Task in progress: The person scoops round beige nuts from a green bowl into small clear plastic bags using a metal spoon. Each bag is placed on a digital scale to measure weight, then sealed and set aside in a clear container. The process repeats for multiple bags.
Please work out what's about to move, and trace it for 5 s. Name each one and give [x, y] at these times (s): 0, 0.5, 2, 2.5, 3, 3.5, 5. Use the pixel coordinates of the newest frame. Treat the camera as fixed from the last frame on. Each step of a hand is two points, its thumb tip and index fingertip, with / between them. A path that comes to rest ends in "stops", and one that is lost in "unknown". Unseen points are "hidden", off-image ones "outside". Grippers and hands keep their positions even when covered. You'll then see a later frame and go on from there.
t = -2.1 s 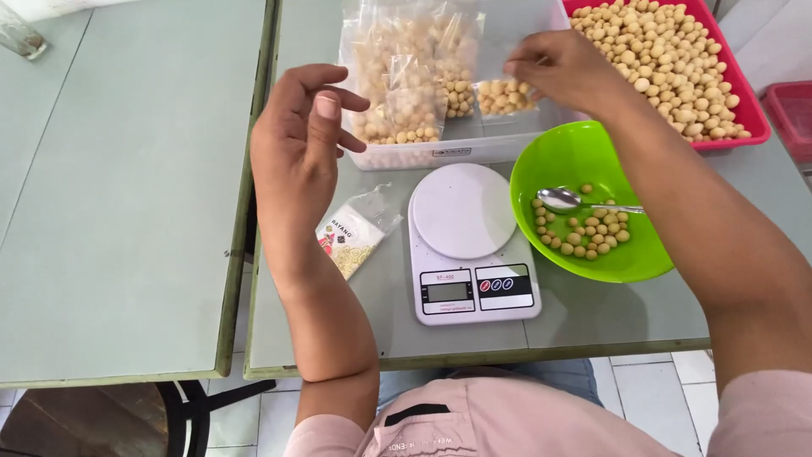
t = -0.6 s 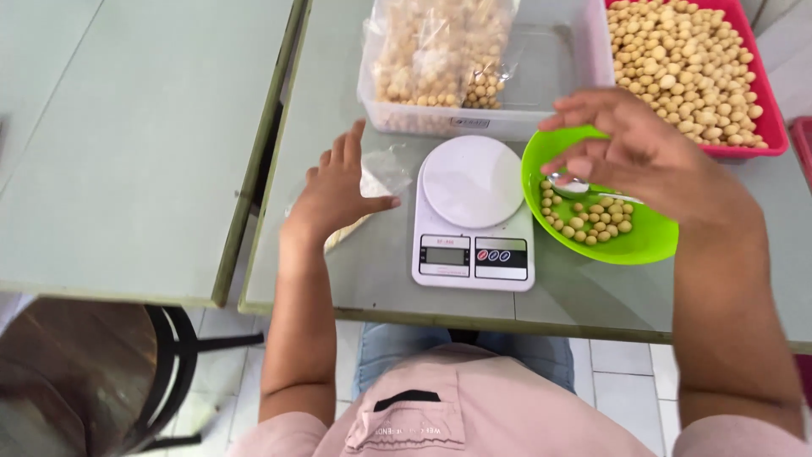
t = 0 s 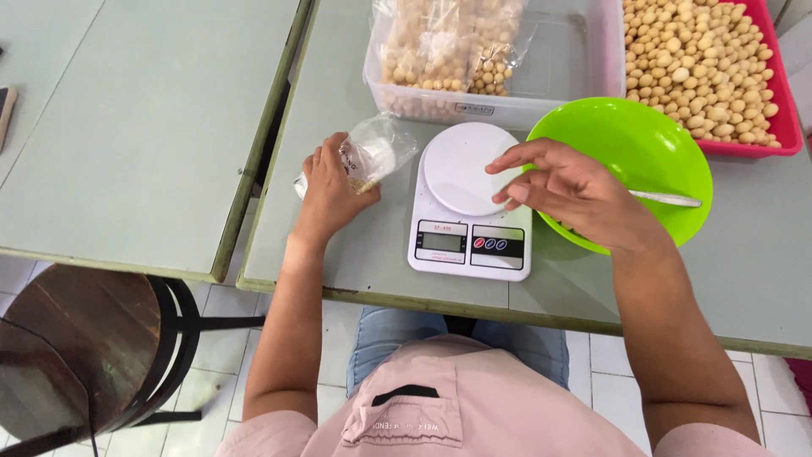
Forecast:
printed pack of plastic bags: [355, 160] [428, 174] [348, 178] stops
small clear plastic bag: hidden [507, 160] [517, 148] [528, 163] [552, 159] [540, 135] [543, 97]
left hand: [375, 191]/[347, 138] [457, 208]/[463, 152] [499, 183]/[513, 150] [517, 151]/[526, 151] [558, 130]/[520, 152] [549, 134]/[515, 140] [522, 101]/[506, 123]
right hand: [519, 192]/[500, 171] [502, 171]/[487, 146] [534, 139]/[576, 118] [529, 197]/[540, 158] [588, 149]/[565, 166] [575, 140]/[584, 136] [603, 128]/[595, 112]

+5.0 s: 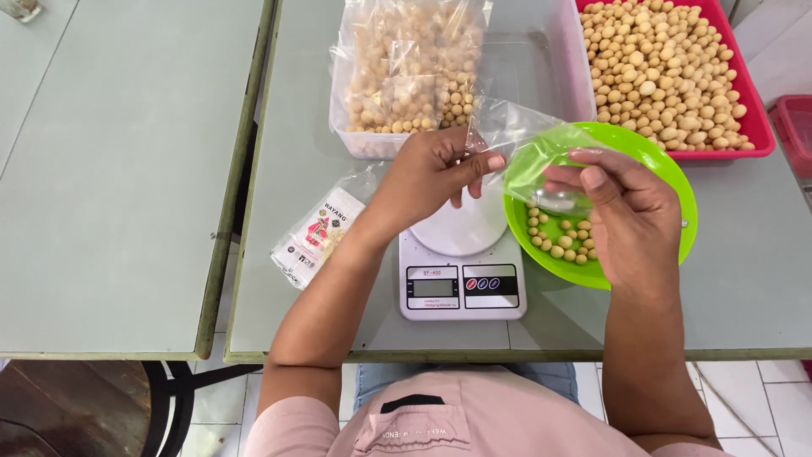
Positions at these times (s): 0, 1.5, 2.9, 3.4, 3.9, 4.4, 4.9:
small clear plastic bag: [523, 150] [472, 213] [473, 227] [473, 225] [473, 225] [472, 224] [461, 228]
metal spoon: [565, 203] [565, 203] [613, 227] [591, 204] [594, 202] [574, 184] [524, 186]
left hand: [502, 159]/[488, 181] [476, 224]/[468, 185] [485, 241]/[473, 207] [483, 241]/[471, 205] [483, 240]/[471, 204] [478, 243]/[470, 200] [481, 253]/[472, 229]
right hand: [589, 175]/[578, 159] [628, 222]/[593, 205] [641, 215]/[621, 228] [616, 201]/[598, 206] [628, 197]/[612, 202] [632, 182]/[606, 172] [575, 171]/[546, 169]

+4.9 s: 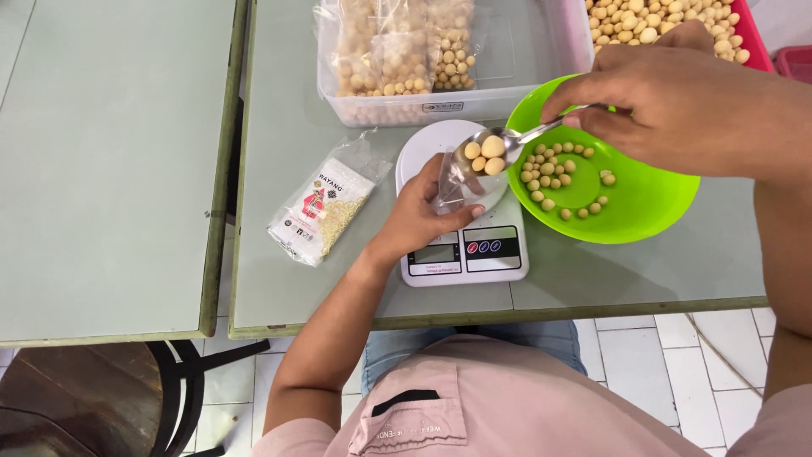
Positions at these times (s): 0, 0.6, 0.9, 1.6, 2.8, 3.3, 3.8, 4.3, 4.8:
metal spoon: [523, 137] [571, 89] [628, 151] [575, 156] [536, 130] [565, 85] [636, 128] [576, 170] [587, 185]
left hand: [481, 211]/[471, 187] [474, 210]/[473, 172] [477, 216]/[471, 178] [478, 215]/[474, 179] [485, 221]/[483, 189] [479, 215]/[484, 180] stops
right hand: [576, 115]/[545, 118] [646, 85]/[605, 68] [698, 126]/[651, 143] [602, 145]/[578, 153] [593, 101]/[558, 116] [649, 68]/[592, 59] [669, 127]/[666, 132] [602, 157]/[586, 170] [615, 172]/[595, 182]

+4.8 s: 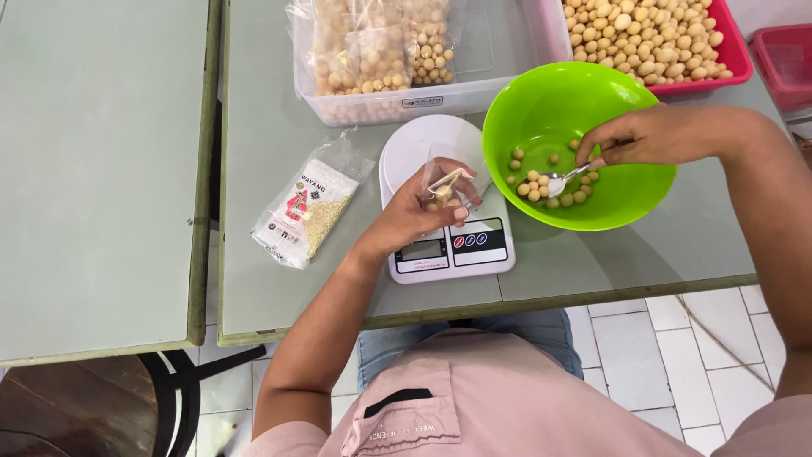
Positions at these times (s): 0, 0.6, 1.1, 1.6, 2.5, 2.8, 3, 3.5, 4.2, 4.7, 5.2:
metal spoon: [571, 175] [580, 140] [579, 131] [558, 105] [553, 68] [587, 106] [583, 112] [560, 161] [599, 180] [582, 145] [561, 122]
right hand: [597, 161]/[578, 171] [614, 126]/[597, 139] [617, 113]/[597, 124] [614, 82]/[585, 92] [613, 51]/[582, 47] [641, 85]/[602, 95] [623, 102]/[595, 109] [589, 145]/[569, 157] [627, 160]/[609, 176] [614, 130]/[595, 137] [608, 102]/[581, 110]

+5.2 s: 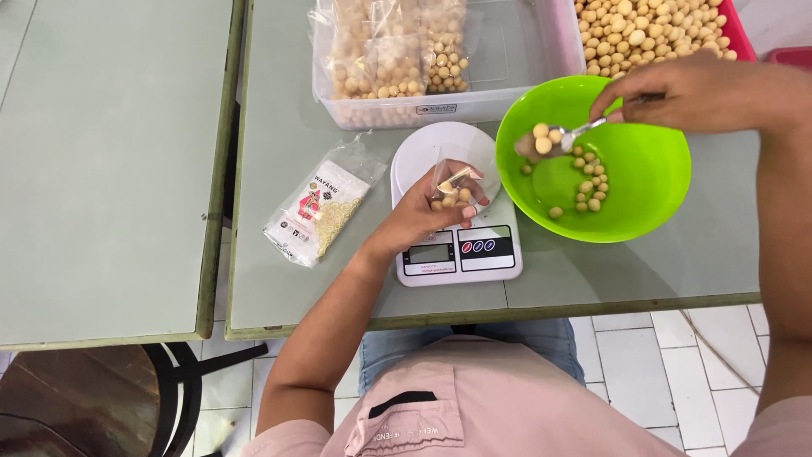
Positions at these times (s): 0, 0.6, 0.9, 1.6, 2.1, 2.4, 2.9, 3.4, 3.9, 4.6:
metal spoon: [574, 133] [495, 132] [526, 83] [568, 153] [602, 182] [615, 193] [598, 190] [573, 139] [524, 118] [591, 108]
right hand: [621, 116]/[593, 122] [539, 98]/[518, 120] [604, 78]/[558, 64] [596, 135]/[581, 148] [625, 167]/[609, 178] [641, 172]/[628, 191] [626, 175]/[604, 182] [609, 122]/[587, 131] [579, 91]/[548, 101] [648, 92]/[625, 82]

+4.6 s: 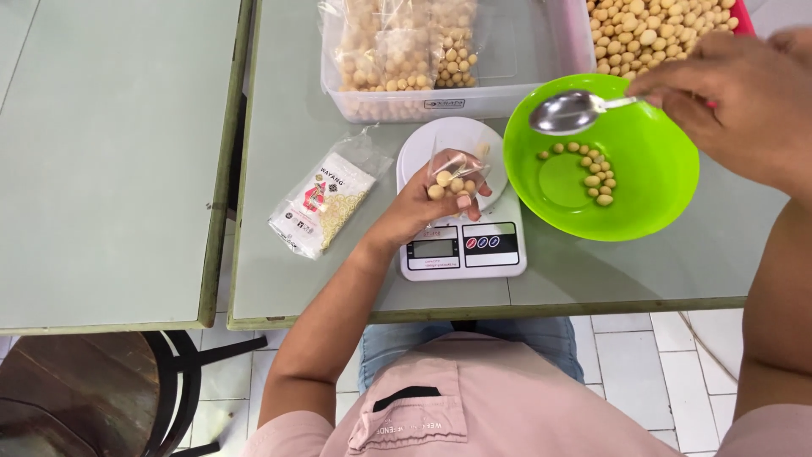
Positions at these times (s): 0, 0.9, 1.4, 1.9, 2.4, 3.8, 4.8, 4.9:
small clear plastic bag: [455, 178] [414, 156] [414, 161] [421, 164] [427, 168] [468, 115] [457, 110] [450, 102]
metal spoon: [601, 105] [564, 169] stops
green plastic bowl: [601, 157] [601, 157] [604, 156] [620, 167] [627, 168] stops
left hand: [470, 203]/[476, 172] [433, 174]/[433, 142] [429, 183]/[431, 141] [438, 189]/[441, 145] [445, 193]/[448, 147] [454, 88]/[468, 33] [464, 91]/[513, 76] [452, 70]/[509, 53]
right hand: [658, 93]/[635, 82] [596, 130]/[608, 163] [498, 122]/[490, 127] [491, 126]/[478, 134] [499, 121]/[498, 129] [478, 137]/[474, 120] [494, 112]/[465, 97] [490, 122]/[484, 91]

